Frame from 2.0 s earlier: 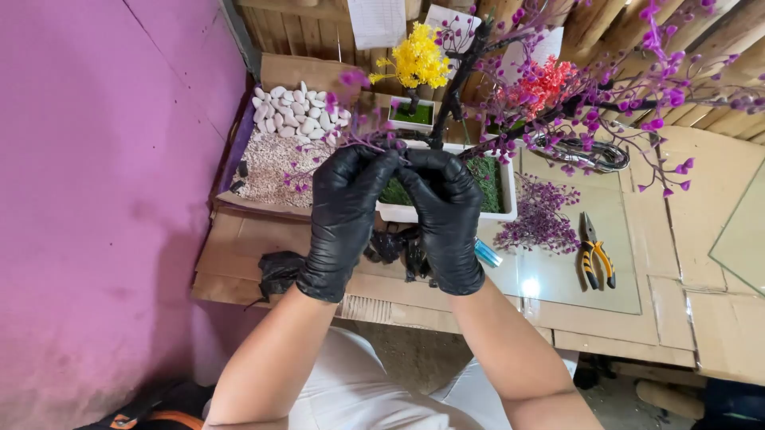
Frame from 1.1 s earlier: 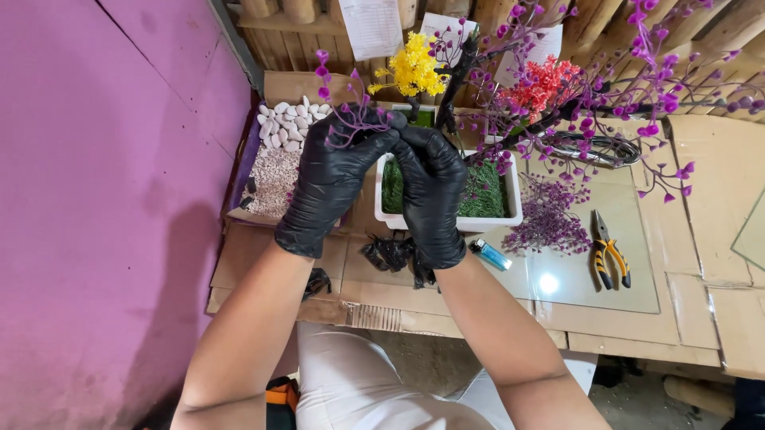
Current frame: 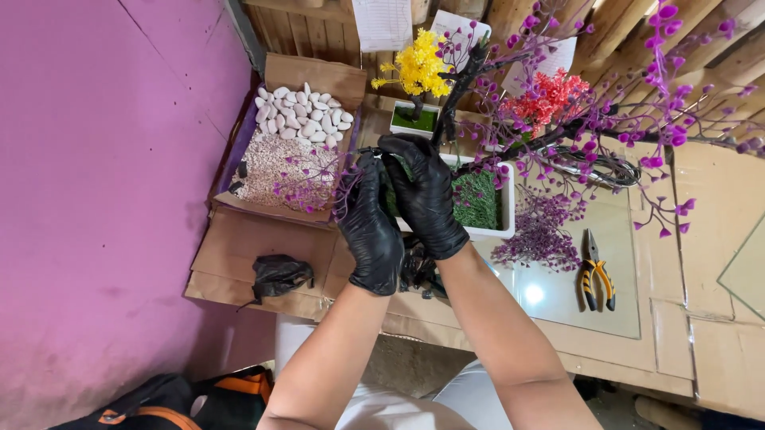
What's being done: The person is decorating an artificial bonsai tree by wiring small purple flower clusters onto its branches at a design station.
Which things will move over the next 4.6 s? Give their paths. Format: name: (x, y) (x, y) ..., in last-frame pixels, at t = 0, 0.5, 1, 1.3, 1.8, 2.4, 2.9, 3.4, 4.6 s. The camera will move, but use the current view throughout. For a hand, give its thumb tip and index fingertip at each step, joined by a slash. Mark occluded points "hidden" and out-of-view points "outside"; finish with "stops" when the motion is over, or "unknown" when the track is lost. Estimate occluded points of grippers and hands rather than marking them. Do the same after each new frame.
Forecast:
left hand: (379, 158)/(358, 155) (383, 169)/(369, 156) (383, 167)/(370, 155) (382, 164)/(370, 153) (377, 164)/(367, 158) (377, 171)/(361, 161) (397, 245)/(394, 234) (422, 185)/(424, 179) (454, 233)/(458, 225)
right hand: (385, 157)/(381, 143) (386, 154)/(382, 143) (386, 155)/(382, 144) (387, 153)/(381, 147) (386, 153)/(383, 147) (389, 156)/(382, 146) (444, 254)/(437, 242) (550, 251)/(553, 244) (604, 227)/(603, 226)

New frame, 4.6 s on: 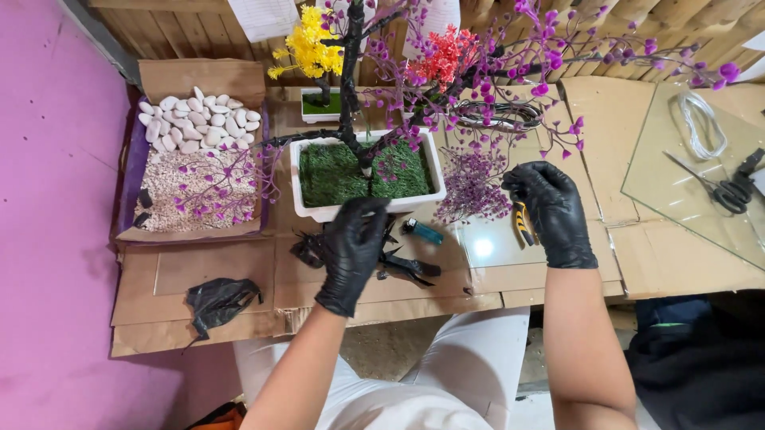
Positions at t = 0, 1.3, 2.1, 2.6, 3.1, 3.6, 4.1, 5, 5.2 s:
left hand: (386, 209)/(388, 201) outside outside outside outside outside outside outside outside
right hand: (519, 169)/(518, 168) (403, 226)/(392, 197) (315, 115)/(331, 45) (308, 91)/(330, 26) (325, 84)/(352, 14) (333, 73)/(355, 9) (337, 74)/(352, 8) (360, 6)/(357, 1) (364, 8)/outside

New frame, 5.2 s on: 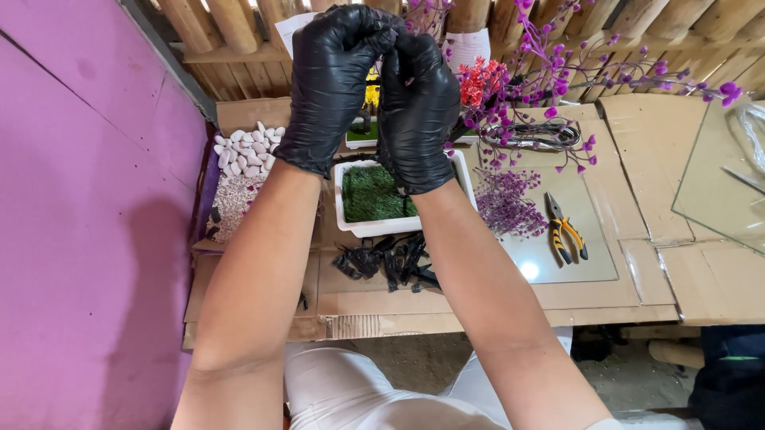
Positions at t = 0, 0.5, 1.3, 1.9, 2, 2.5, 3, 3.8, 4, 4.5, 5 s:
purple flower sprig: hidden hidden hidden hidden hidden hidden hidden (529, 200) (540, 194) (538, 192) (550, 184)
left hand: (392, 29)/(395, 25) (390, 23)/(388, 16) (392, 30)/(394, 21) (385, 33)/(392, 29) (389, 37)/(391, 26) (367, 32)/(363, 8) (391, 224)/(390, 211) stops
right hand: (396, 50)/(388, 38) (388, 50)/(386, 44) (388, 60)/(389, 62) (385, 55)/(389, 51) (389, 62)/(390, 51) (438, 209)/(433, 192) (535, 247)/(538, 233) (542, 209)/(544, 206) (557, 192)/(557, 188) (542, 184)/(545, 180) (555, 171)/(556, 171)

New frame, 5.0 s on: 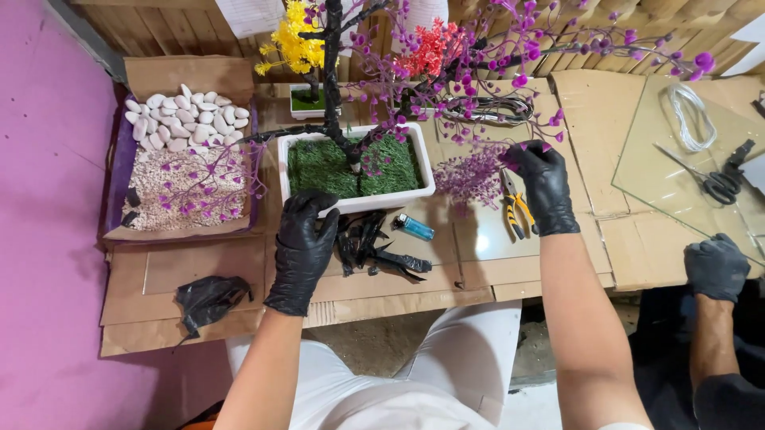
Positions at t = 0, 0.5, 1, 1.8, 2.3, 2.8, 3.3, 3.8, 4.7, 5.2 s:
purple flower sprig: (504, 160) (518, 168) (527, 159) (506, 203) (445, 240) (288, 199) (230, 53) (235, 65) stops
left hand: (336, 208)/(335, 196) (484, 193)/(447, 145) (479, 180)/(477, 168) (494, 198)/(493, 216) (446, 258)/(448, 249) (320, 236)/(317, 236) (268, 94)/(268, 89) (281, 110)/(266, 113) (286, 120)/(270, 129) (291, 118)/(270, 130)
right hand: (509, 147)/(510, 146) (523, 159)/(529, 158) (537, 149)/(539, 144) (525, 185)/(527, 180) (467, 216)/(453, 215) (367, 258)/(361, 242) (302, 174)/(299, 148) (284, 141)/(283, 129) stops

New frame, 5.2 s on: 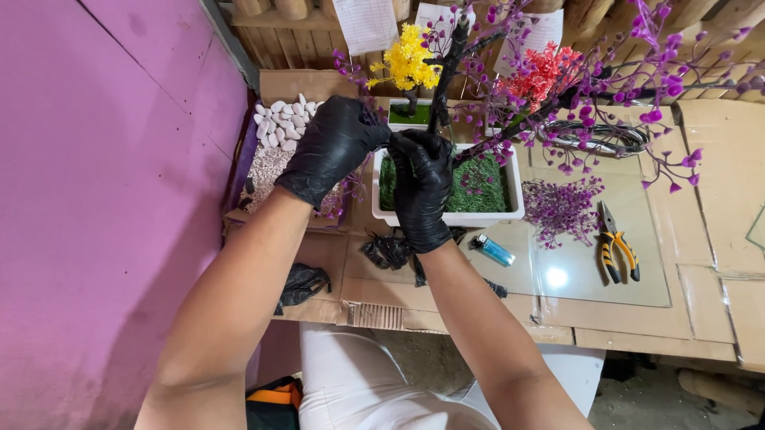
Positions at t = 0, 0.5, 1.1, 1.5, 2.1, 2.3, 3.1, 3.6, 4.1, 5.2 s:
purple flower sprig: hidden hidden hidden hidden hidden hidden (568, 204) (533, 255) (473, 269) (423, 266)
left hand: (399, 129)/(378, 139) (399, 133)/(380, 140) (395, 136)/(390, 141) (394, 139)/(388, 146) (410, 245)/(405, 232) (438, 223)/(427, 208) (439, 200)/(433, 199) (506, 274)/(508, 257) (474, 269)/(480, 273) (450, 266)/(441, 252)
right hand: (389, 146)/(392, 139) (391, 141)/(390, 137) (393, 143)/(395, 137) (393, 143)/(394, 138) (549, 267)/(545, 254) (579, 257)/(587, 241) (569, 202)/(575, 196) (572, 248)/(581, 237) (530, 279)/(531, 263) (442, 270)/(442, 262)

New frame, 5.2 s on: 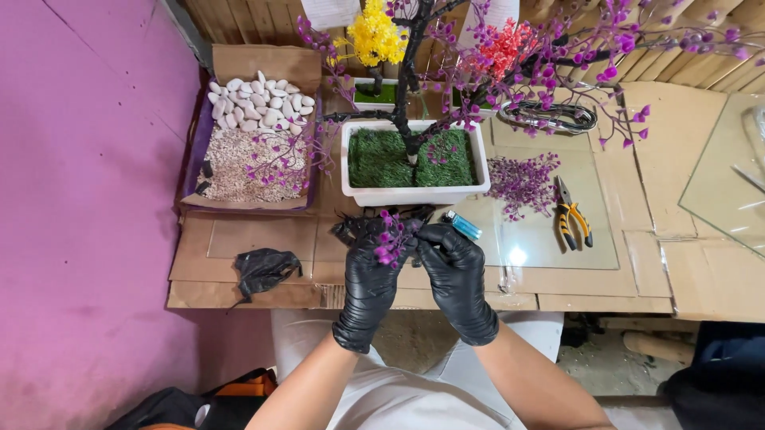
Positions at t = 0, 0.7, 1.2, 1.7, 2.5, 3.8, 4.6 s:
purple flower sprig: (394, 239) (378, 52) (387, 55) (382, 55) (380, 58) (366, 65) (366, 60)
left hand: (422, 238)/(412, 224) (382, 78)/(369, 74) (383, 92)/(370, 92) (383, 94)/(367, 96) (387, 94)/(368, 101) (378, 93)/(353, 106) (300, 158)/(307, 133)
right hand: (413, 242)/(414, 234) (386, 144)/(393, 119) (375, 120)/(384, 109) (374, 121)/(382, 114) (373, 119)/(382, 112) (389, 134)/(387, 117) (521, 232)/(516, 224)

